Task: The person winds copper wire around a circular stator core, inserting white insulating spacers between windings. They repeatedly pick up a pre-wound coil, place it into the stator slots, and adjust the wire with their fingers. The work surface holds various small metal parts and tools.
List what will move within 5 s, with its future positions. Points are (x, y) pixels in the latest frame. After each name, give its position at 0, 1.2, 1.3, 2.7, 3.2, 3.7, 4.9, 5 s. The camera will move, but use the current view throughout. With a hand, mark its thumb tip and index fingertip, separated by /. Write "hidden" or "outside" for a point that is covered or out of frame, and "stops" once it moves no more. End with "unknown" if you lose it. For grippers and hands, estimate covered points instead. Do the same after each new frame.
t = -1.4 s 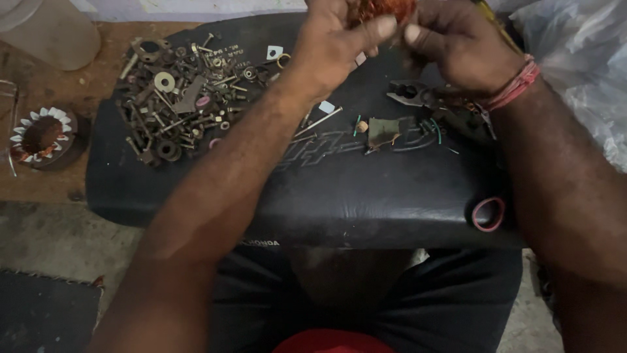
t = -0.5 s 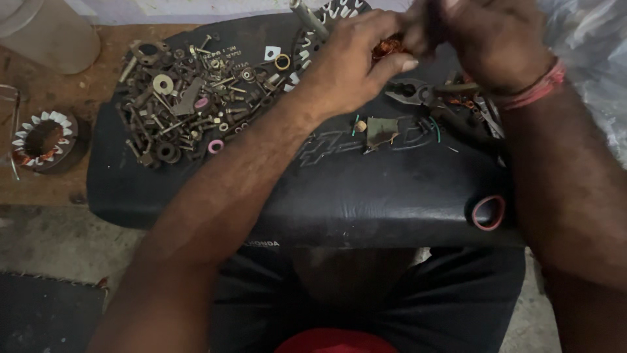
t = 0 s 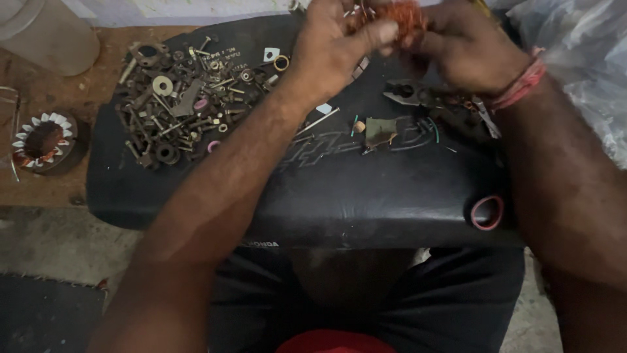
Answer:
copper wire bundle: (390, 18) (370, 9) (368, 3) (400, 26) (403, 27) (401, 25) hidden hidden
left hand: (393, 30)/(391, 9) outside outside/(370, 1) (397, 25)/(390, 5) (419, 57)/outside (392, 51)/(394, 3) unknown
right hand: (406, 38)/(396, 47) (399, 31)/(394, 40) (391, 58)/(397, 60) (393, 42)/(381, 11) (403, 19)/(405, 6) (396, 53)/outside (421, 7)/(418, 5) outside/(418, 7)

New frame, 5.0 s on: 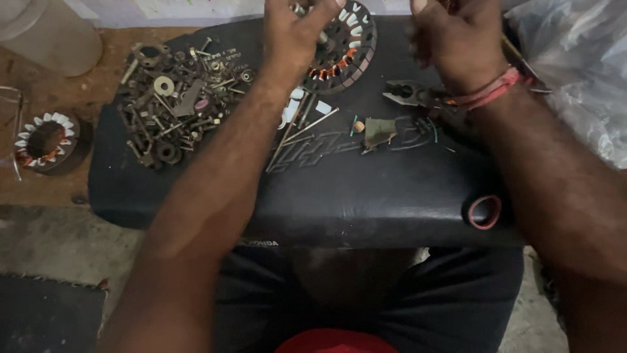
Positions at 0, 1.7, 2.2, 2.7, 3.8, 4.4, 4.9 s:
left hand: outside (343, 10)/(331, 25) (342, 15)/(333, 13) (346, 20)/(336, 12) (353, 16)/(342, 7) (353, 11)/(337, 2) (352, 17)/(340, 2)
right hand: outside/(418, 9) (417, 15)/(423, 30) (381, 68)/(381, 36) (388, 62)/(388, 64) (391, 72)/(392, 51) (385, 75)/(387, 62) (398, 23)/(399, 28)

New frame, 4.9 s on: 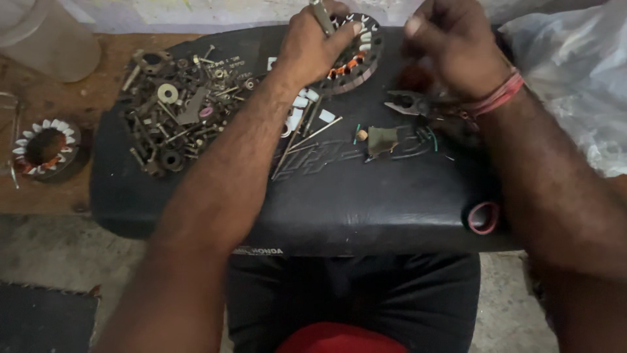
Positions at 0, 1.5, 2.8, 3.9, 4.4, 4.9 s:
copper wire bundle: (415, 76) (404, 76) hidden (384, 81) (387, 78) (377, 81)
right hand: (402, 34)/(402, 38) (420, 30)/(407, 32) (385, 85)/(390, 67) (393, 62)/(395, 62) (393, 57)/(396, 37) (390, 75)/(391, 73)

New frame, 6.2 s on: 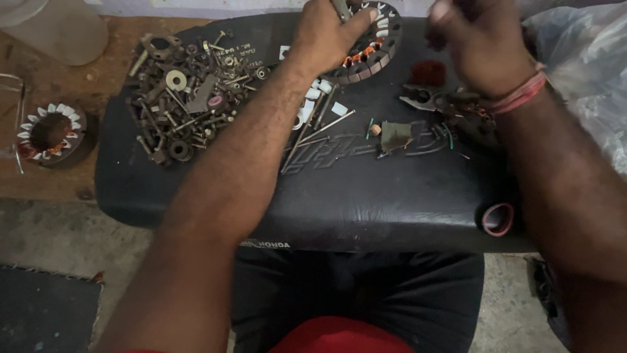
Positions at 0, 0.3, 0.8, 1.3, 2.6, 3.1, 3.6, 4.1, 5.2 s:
copper wire bundle: (427, 74) (423, 73) (415, 71) (413, 71) (422, 69) (421, 60) (420, 52) (418, 69) hidden
right hand: (428, 19)/(427, 18) (399, 77)/(408, 67) (454, 8)/(446, 11) (396, 87)/(400, 69) (444, 7)/(437, 10) (403, 73)/(412, 71) (421, 24)/(418, 23) (429, 43)/(427, 48) (449, 8)/(439, 11)

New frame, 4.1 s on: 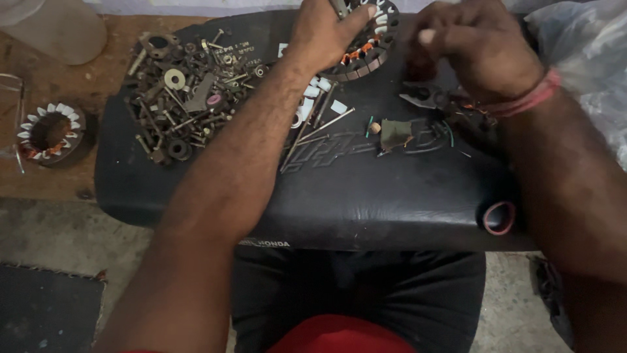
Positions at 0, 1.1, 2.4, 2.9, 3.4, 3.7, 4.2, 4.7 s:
left hand: (373, 13)/outside (373, 10)/outside (373, 6)/outside outside unknown
right hand: (430, 40)/(428, 45) (451, 4)/(441, 8) (411, 53)/(418, 37) (433, 25)/(433, 33) (413, 51)/(421, 33) (408, 74)/(410, 64) (449, 3)/(436, 18) (402, 85)/(405, 70)

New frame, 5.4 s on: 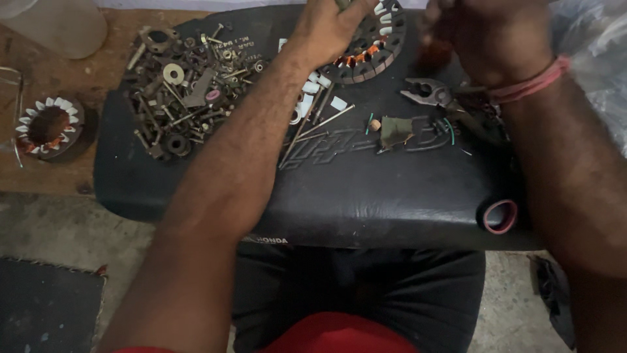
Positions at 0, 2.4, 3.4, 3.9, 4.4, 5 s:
copper wire bundle: (434, 54) (414, 62) (451, 63) (469, 63) (453, 51) (430, 33)
right hand: (456, 2)/(447, 5) (435, 6)/(432, 6) (456, 35)/(458, 27) (495, 26)/(492, 29) (476, 19)/(460, 25) (476, 60)/(434, 37)

